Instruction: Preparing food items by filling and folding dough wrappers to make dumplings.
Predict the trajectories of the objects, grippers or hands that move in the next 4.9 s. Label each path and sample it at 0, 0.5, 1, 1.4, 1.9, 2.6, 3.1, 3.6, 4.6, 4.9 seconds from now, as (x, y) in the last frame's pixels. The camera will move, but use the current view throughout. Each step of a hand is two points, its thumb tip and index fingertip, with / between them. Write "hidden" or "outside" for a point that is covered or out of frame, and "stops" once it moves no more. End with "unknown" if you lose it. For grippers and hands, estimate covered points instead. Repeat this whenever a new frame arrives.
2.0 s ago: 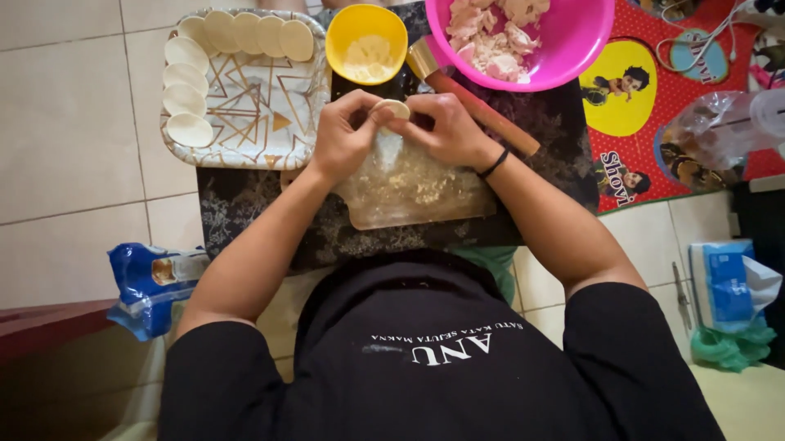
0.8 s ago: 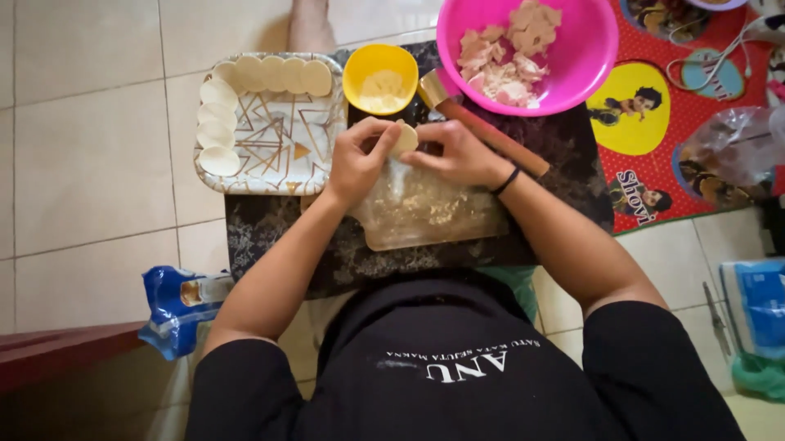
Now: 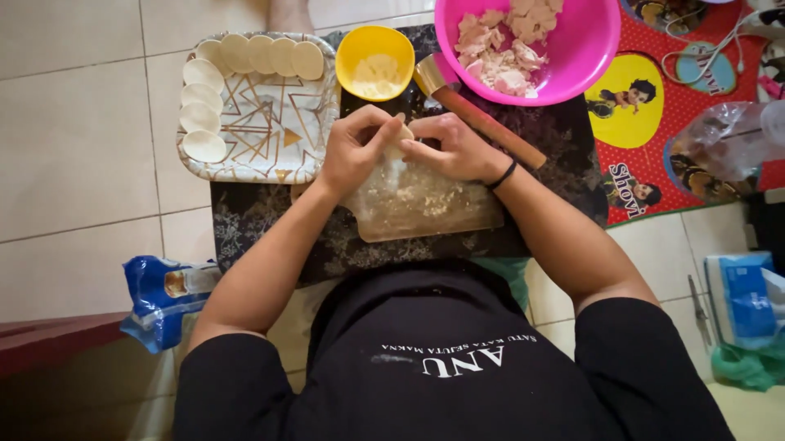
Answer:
round dough wrapper: (400, 137) (402, 141) (396, 131) (395, 123) (389, 123) (399, 127) (397, 132) stops
left hand: (404, 121)/(404, 129) (409, 125)/(411, 135) (393, 111)/(395, 116) (388, 109)/(390, 110) (397, 123)/(391, 103) (399, 127)/(400, 110) (394, 127)/(392, 124) (402, 127)/(401, 120) (403, 129)/(401, 107) (400, 128)/(396, 124)
right hand: (398, 148)/(411, 158) (407, 143)/(415, 161) (396, 161)/(411, 140) (397, 162)/(398, 114) (404, 139)/(402, 120) (411, 126)/(412, 123) (405, 129)/(407, 125) (405, 129)/(405, 127) (403, 133)/(407, 136) (401, 141)/(405, 141)

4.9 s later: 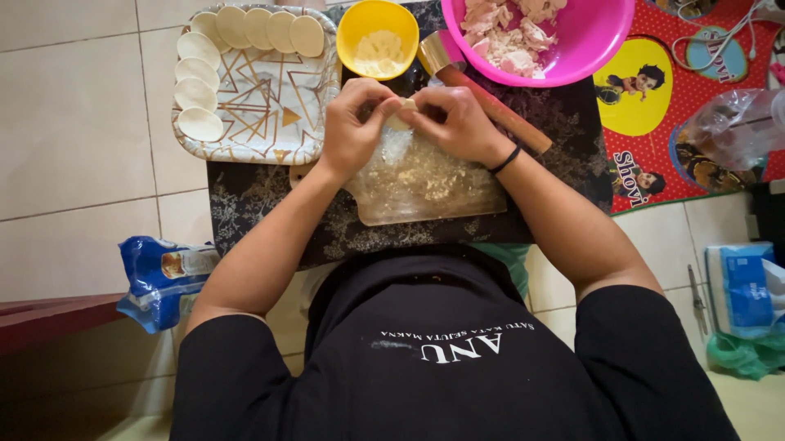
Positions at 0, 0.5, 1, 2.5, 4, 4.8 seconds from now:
left hand: (402, 105)/(398, 101) (413, 112)/(408, 91) (404, 107)/(408, 93) (404, 111)/(406, 99) (405, 104)/(403, 88) (402, 109)/(405, 85)

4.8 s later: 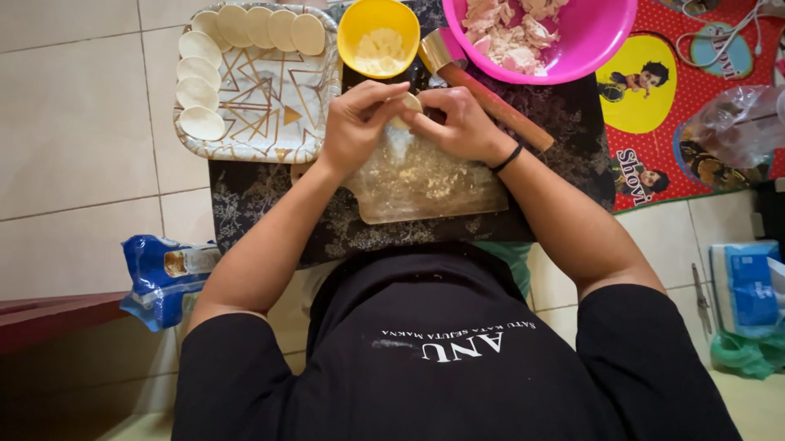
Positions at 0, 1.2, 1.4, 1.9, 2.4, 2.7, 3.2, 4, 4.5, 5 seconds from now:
left hand: (404, 108)/(407, 84) (406, 111)/(403, 104) (408, 103)/(406, 91) (407, 111)/(410, 101) (408, 104)/(406, 77) (411, 109)/(411, 88) (406, 103)/(406, 96) (409, 111)/(412, 89) (408, 111)/(412, 97) (406, 110)/(407, 95)

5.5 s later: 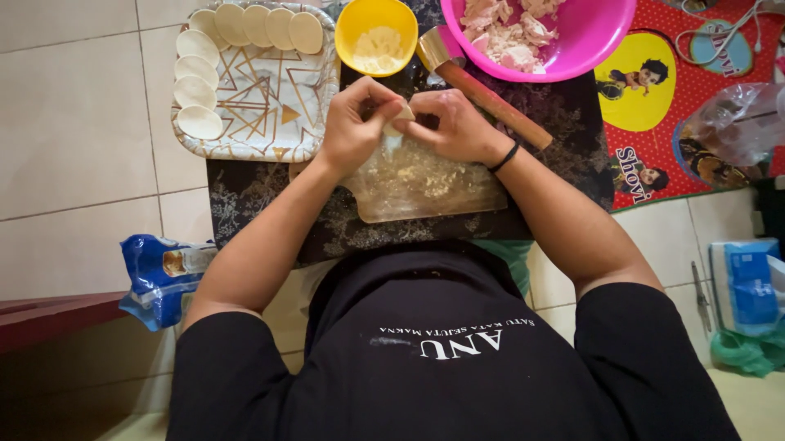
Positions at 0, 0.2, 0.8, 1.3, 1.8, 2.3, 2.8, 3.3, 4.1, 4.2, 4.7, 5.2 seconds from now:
left hand: (403, 110)/(400, 105) (404, 104)/(407, 87) (403, 107)/(404, 103) (403, 109)/(400, 104) (407, 119)/(403, 112) (406, 113)/(403, 103) (406, 118)/(406, 107) (410, 119)/(409, 96) (400, 109)/(401, 92) (399, 109)/(400, 90) (402, 101)/(402, 95) (399, 98)/(398, 86)

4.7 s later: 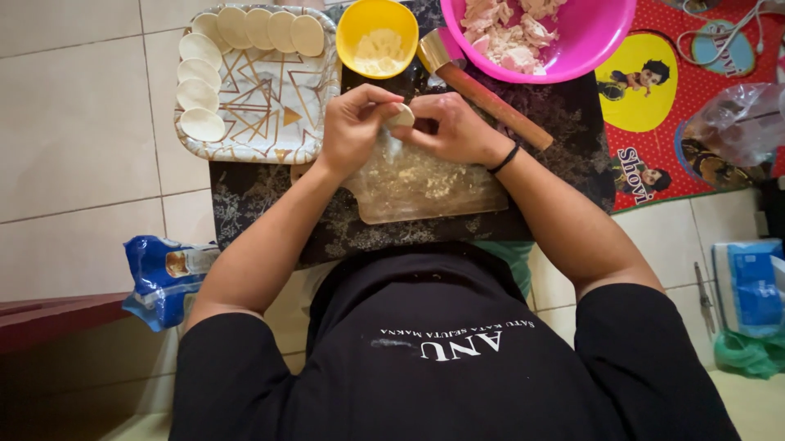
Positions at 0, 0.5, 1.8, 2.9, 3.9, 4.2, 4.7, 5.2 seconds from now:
right hand: (394, 133)/(421, 136) (396, 126)/(421, 132) (398, 128)/(419, 135) (403, 126)/(405, 128) stops

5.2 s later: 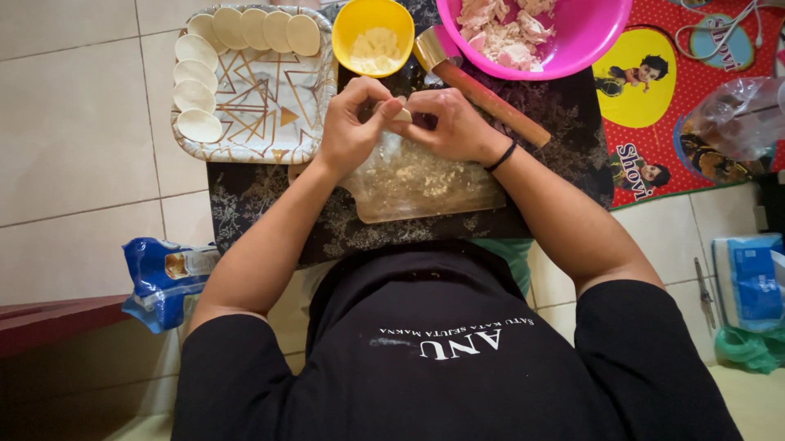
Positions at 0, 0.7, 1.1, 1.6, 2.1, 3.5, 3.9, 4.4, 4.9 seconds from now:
left hand: (402, 106)/(394, 108) (399, 104)/(398, 105) (402, 109)/(393, 112) (401, 107)/(396, 109) (406, 112)/(400, 101) (400, 102)/(394, 102) (408, 107)/(406, 102) (410, 109)/(407, 95) (406, 108)/(397, 102)
right hand: (399, 128)/(408, 129) (395, 125)/(397, 131) (395, 119)/(397, 120) (399, 126)/(401, 126) (399, 131)/(396, 129) (398, 127)/(400, 127) (396, 124)/(397, 128) (395, 124)/(391, 123) (395, 127)/(397, 134)

